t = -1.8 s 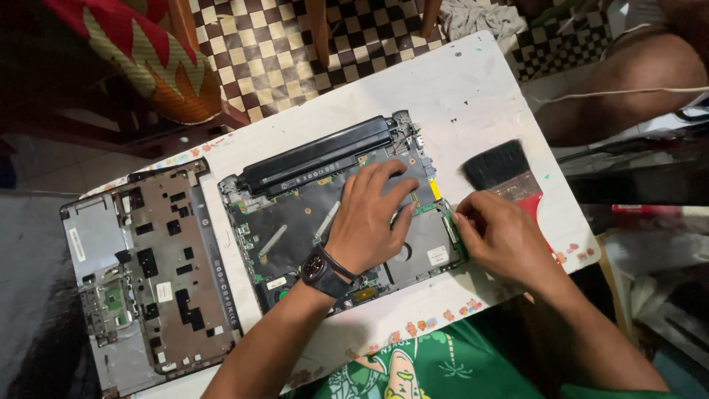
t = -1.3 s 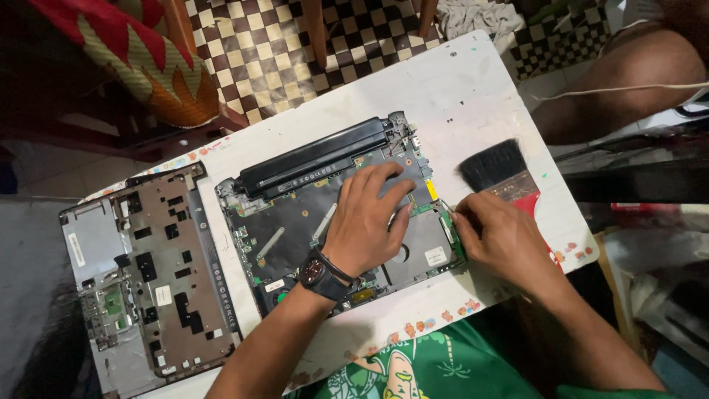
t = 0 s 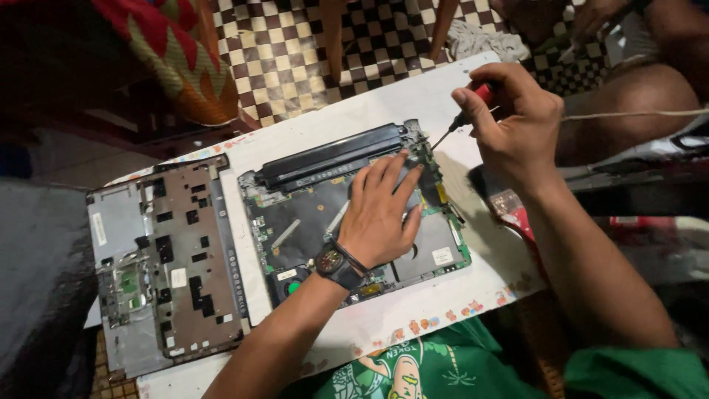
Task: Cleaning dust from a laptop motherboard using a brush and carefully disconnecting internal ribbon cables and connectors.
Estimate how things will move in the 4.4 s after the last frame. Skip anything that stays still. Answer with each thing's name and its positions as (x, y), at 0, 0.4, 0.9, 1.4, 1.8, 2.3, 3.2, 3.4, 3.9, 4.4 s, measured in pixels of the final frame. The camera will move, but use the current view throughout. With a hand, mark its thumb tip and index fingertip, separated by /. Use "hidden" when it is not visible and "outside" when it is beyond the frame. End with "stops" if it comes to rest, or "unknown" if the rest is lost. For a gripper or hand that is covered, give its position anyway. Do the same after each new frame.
screwdriver with red and black handle: (465, 115) (464, 105) (443, 127) (438, 127) (442, 125) (441, 127) (440, 126) (437, 125) (434, 120) (454, 103)
right hand: (458, 89)/(472, 83) (470, 69)/(466, 67) (428, 127)/(431, 128) (426, 136)/(429, 136) (429, 136)/(432, 137) (426, 137)/(430, 136) (428, 134)/(430, 137) (426, 128)/(427, 134) (420, 124)/(421, 125) (453, 117)/(435, 100)

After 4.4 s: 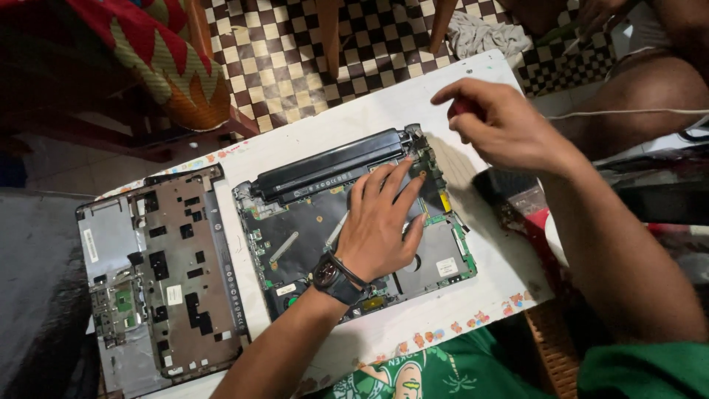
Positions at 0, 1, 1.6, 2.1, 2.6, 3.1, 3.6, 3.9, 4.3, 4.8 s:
red-handled paintbrush with black bristles: (527, 203) (527, 203) (519, 202) (539, 183) (480, 217) (484, 244) (483, 270) (491, 273) (513, 223) (509, 271)
screwdriver with red and black handle: (458, 111) (522, 179) (551, 217) (568, 221) hidden hidden hidden hidden hidden hidden
left hand: (422, 216)/(422, 180) (423, 217)/(424, 177) (423, 216)/(425, 177) (423, 215)/(424, 176) (393, 205)/(386, 151) (391, 204)/(388, 151) (394, 203)/(391, 153) stops
right hand: (456, 126)/(437, 107) (510, 189)/(509, 171) (534, 238)/(558, 228) (555, 233)/(554, 189) (532, 250)/(498, 213) (541, 281)/(515, 254) (546, 294)/(504, 268) (546, 294)/(512, 275) (566, 258)/(535, 225) (565, 289)/(530, 272)

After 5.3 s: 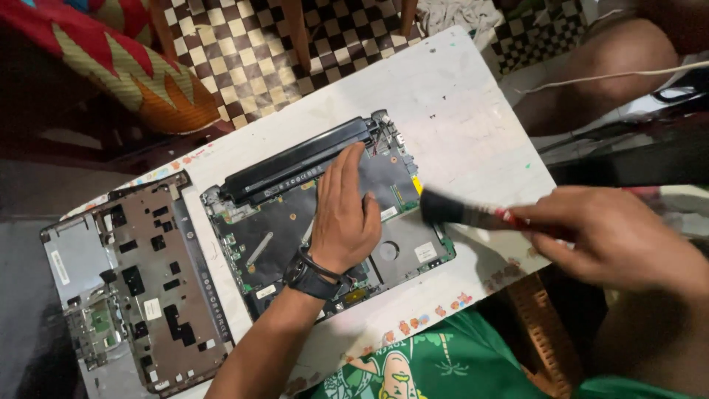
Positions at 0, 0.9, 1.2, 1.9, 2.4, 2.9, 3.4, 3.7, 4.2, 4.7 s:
red-handled paintbrush with black bristles: (482, 216) (498, 197) stops
screwdriver with red and black handle: hidden hidden hidden (474, 264) (469, 261) (462, 265) (456, 273) (449, 283) (453, 278) (453, 279)
left hand: (367, 195)/(361, 146) (377, 193)/(371, 152) (377, 193)/(373, 153) (378, 192)/(372, 151) (377, 192)/(373, 149) (377, 193)/(373, 150) (380, 194)/(374, 152) stops
right hand: (532, 241)/(507, 218) (505, 244)/(529, 211) (505, 246)/(540, 223) (473, 246)/(469, 265) (467, 240)/(473, 269) (449, 257)/(455, 263) (433, 285)/(454, 271) (430, 286)/(444, 281) (454, 295)/(447, 272) (462, 304)/(434, 258)

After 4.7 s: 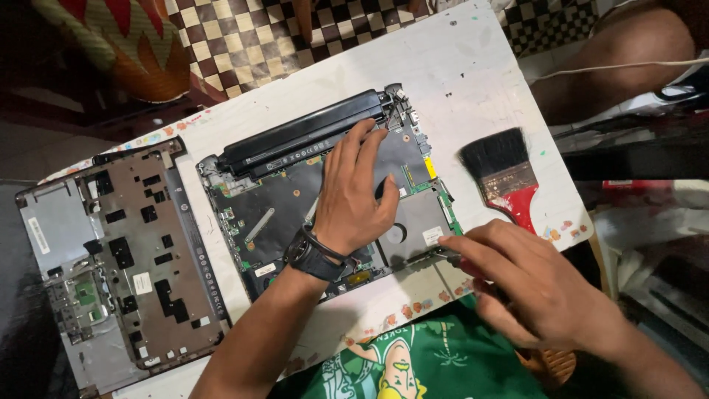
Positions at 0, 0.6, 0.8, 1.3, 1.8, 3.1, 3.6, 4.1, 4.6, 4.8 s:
screwdriver with red and black handle: (465, 264) (468, 267) (469, 263) (474, 261) (470, 262) (471, 258) (484, 254) (533, 171) (543, 134) (536, 134)
left hand: (389, 177)/(386, 133) (389, 178)/(386, 133) (389, 178)/(386, 134) (389, 177)/(386, 133) (390, 178)/(387, 133) (390, 179)/(387, 135) (390, 179)/(387, 134) (383, 164)/(381, 130) (424, 170)/(418, 147) (449, 154)/(448, 126)
right hand: (473, 290)/(447, 242) (465, 281)/(450, 240) (456, 270)/(461, 250) (469, 264)/(458, 237) (469, 280)/(457, 260) (473, 277)/(463, 252) (482, 255)/(484, 242) (547, 156)/(549, 149) (567, 118)/(567, 114) (558, 117)/(561, 114)

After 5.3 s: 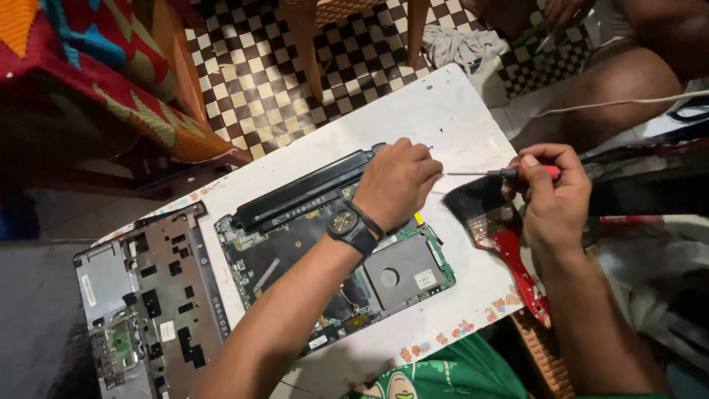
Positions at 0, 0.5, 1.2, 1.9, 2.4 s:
screwdriver with red and black handle: (510, 173) (509, 172) (508, 170) (498, 248) (452, 245)
left hand: (441, 172)/(435, 175) (413, 134)/(416, 153) (398, 138)/(408, 146) (423, 296)/(403, 247) (417, 298)/(402, 249)
right hand: (528, 156)/(526, 157) (526, 157)/(525, 155) (525, 155)/(524, 154) (482, 220)/(492, 235) (442, 255)/(453, 252)

